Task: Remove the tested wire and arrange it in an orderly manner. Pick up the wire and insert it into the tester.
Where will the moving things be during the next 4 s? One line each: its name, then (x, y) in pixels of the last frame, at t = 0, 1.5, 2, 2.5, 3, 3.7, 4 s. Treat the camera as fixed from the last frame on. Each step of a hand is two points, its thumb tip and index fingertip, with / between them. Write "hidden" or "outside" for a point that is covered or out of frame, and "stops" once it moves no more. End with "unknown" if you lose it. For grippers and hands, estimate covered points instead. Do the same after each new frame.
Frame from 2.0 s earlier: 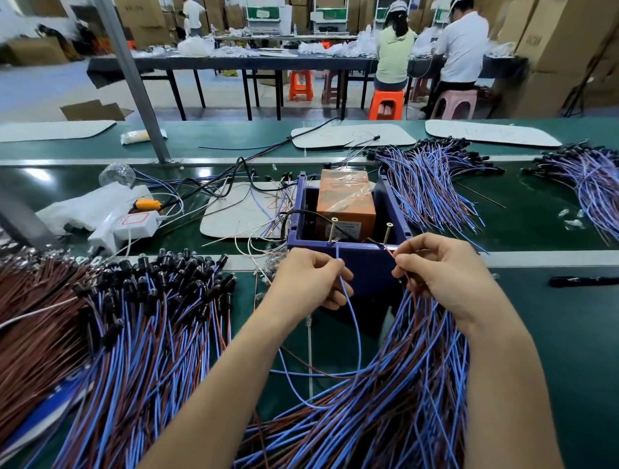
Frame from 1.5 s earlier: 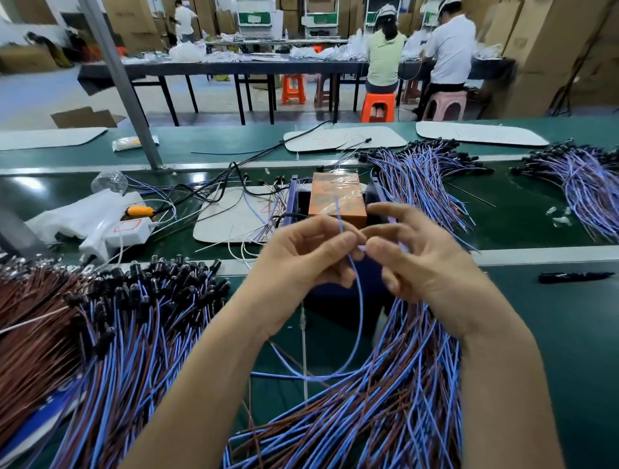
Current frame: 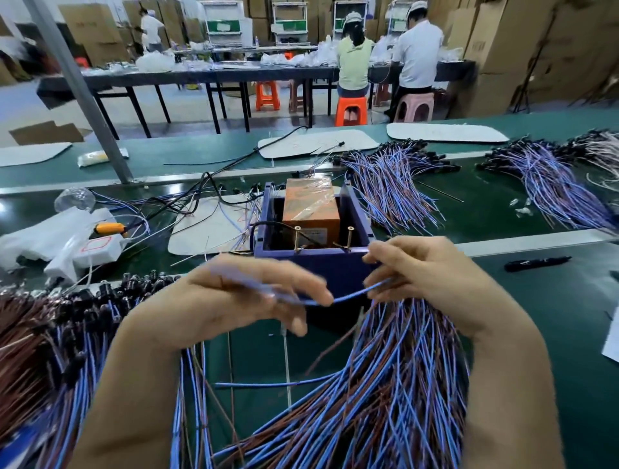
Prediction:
blue and brown wire with black bulb socket: hidden (223, 205) (333, 185) (311, 267) (275, 309) (265, 358) (306, 312)
left hand: (289, 298)/(323, 290) (246, 188)/(255, 172) (421, 314)/(439, 317) (298, 228)/(320, 213) (261, 213)/(279, 215) (321, 292)/(342, 293) (321, 247)/(342, 250)
right hand: (368, 243)/(360, 262) (334, 214)/(291, 276) (391, 204)/(375, 184) (319, 304)/(327, 311) (302, 334)/(297, 331) (343, 228)/(324, 233) (336, 236)/(312, 238)

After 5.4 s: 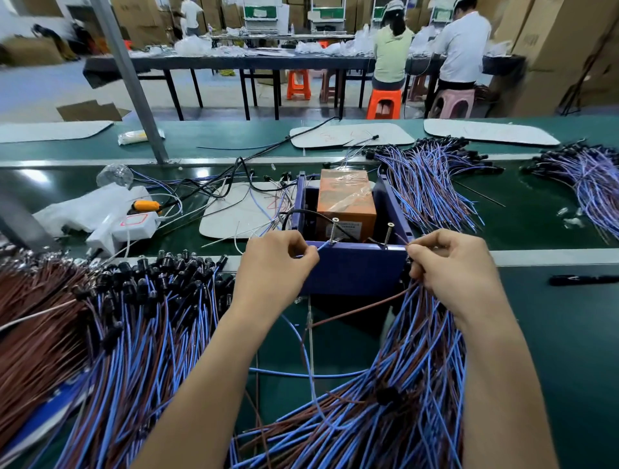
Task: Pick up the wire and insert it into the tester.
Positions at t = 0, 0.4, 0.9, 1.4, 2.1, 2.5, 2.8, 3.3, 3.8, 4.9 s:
blue and brown wire with black bulb socket: (307, 360) (313, 362) (314, 363) (306, 362) (284, 332) (245, 248) (269, 290) (407, 335) hidden hidden
blue and brown wire with black bulb socket: hidden hidden hidden hidden hidden hidden hidden hidden (231, 350) (337, 227)
left hand: (310, 246)/(308, 261) (311, 250)/(307, 264) (314, 249)/(312, 265) (331, 249)/(333, 267) (287, 202)/(297, 203) unknown
right hand: (409, 246)/(406, 252) (410, 253)/(406, 259) (404, 254)/(399, 259) (408, 242)/(406, 246) (275, 245)/(287, 201) (300, 328)/(309, 337) (377, 285)/(379, 290) (453, 287)/(428, 301) (430, 271)/(409, 272) (349, 226)/(342, 224)

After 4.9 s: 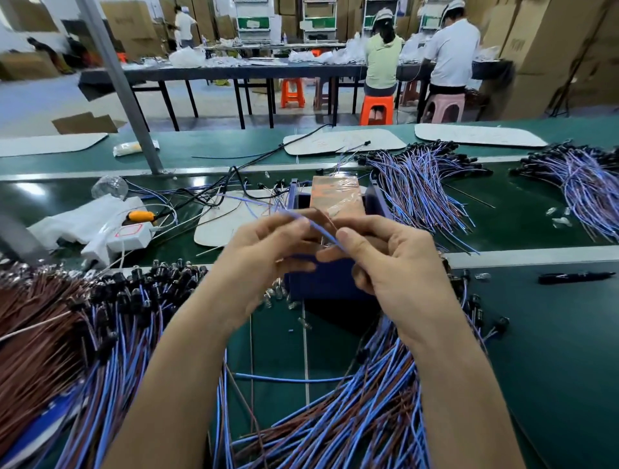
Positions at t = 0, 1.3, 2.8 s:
blue and brown wire with black bulb socket: (324, 233) (350, 330) (305, 369)
left hand: (311, 228)/(327, 224) (357, 267)/(374, 282) (304, 276)/(304, 289)
right hand: (335, 231)/(328, 229) (384, 252)/(359, 256) (390, 264)/(376, 272)

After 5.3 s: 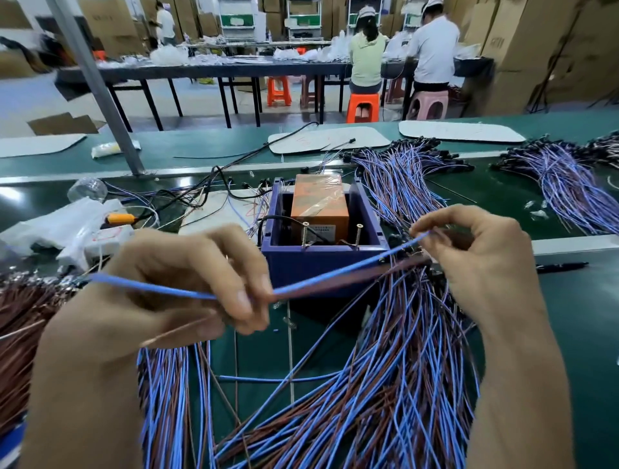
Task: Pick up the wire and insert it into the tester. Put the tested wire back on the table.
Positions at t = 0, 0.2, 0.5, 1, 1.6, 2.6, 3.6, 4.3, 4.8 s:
blue and brown wire with black bulb socket: (280, 292) (290, 365) (290, 365) (290, 365) (290, 365) (290, 365) hidden hidden hidden
blue and brown wire with black bulb socket: hidden hidden hidden hidden (190, 352) (286, 215) (343, 334) (331, 349) (330, 352)
right hand: (418, 234)/(409, 230) (426, 269)/(388, 263) (436, 278)/(398, 266) (390, 289)/(362, 280) (373, 285)/(352, 276) (364, 250)/(358, 247) (324, 284)/(325, 303) (371, 253)/(363, 290) (362, 264)/(358, 304)

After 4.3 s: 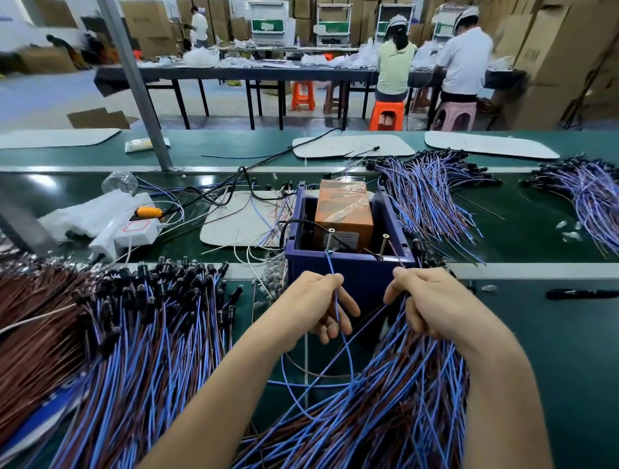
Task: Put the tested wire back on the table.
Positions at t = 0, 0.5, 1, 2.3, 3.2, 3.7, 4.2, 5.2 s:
blue and brown wire with black bulb socket: (349, 358) (348, 361) (363, 358) (339, 363) (329, 364) (330, 366) (329, 367) (345, 357)
left hand: (339, 276)/(358, 314) (341, 279)/(356, 318) (333, 268)/(348, 272) (330, 234)/(358, 242) (323, 262)/(343, 279) (323, 263)/(342, 278) (322, 261)/(341, 276) (360, 253)/(383, 259)
right hand: (396, 265)/(385, 301) (386, 274)/(379, 315) (384, 283)/(379, 324) (371, 271)/(363, 312) (390, 264)/(378, 310) (389, 272)/(380, 318) (387, 278)/(381, 325) (355, 274)/(346, 328)

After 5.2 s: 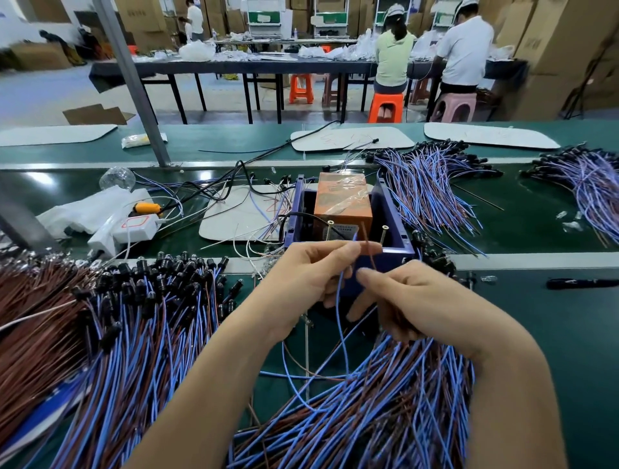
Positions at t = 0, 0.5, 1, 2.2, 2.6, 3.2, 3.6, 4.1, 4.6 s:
blue and brown wire with black bulb socket: (344, 348) (303, 241) (464, 320) hidden hidden hidden hidden hidden hidden
blue and brown wire with black bulb socket: hidden hidden hidden (216, 351) (305, 303) (417, 300) (332, 302) (344, 332) (328, 335)
right hand: (354, 266)/(346, 319) (339, 318)/(342, 324) (443, 286)/(422, 289) (481, 298)/(436, 272) (360, 209)/(308, 226) (408, 223)/(411, 196) (338, 329)/(342, 339) (353, 252)/(344, 249) (356, 222)/(351, 229)

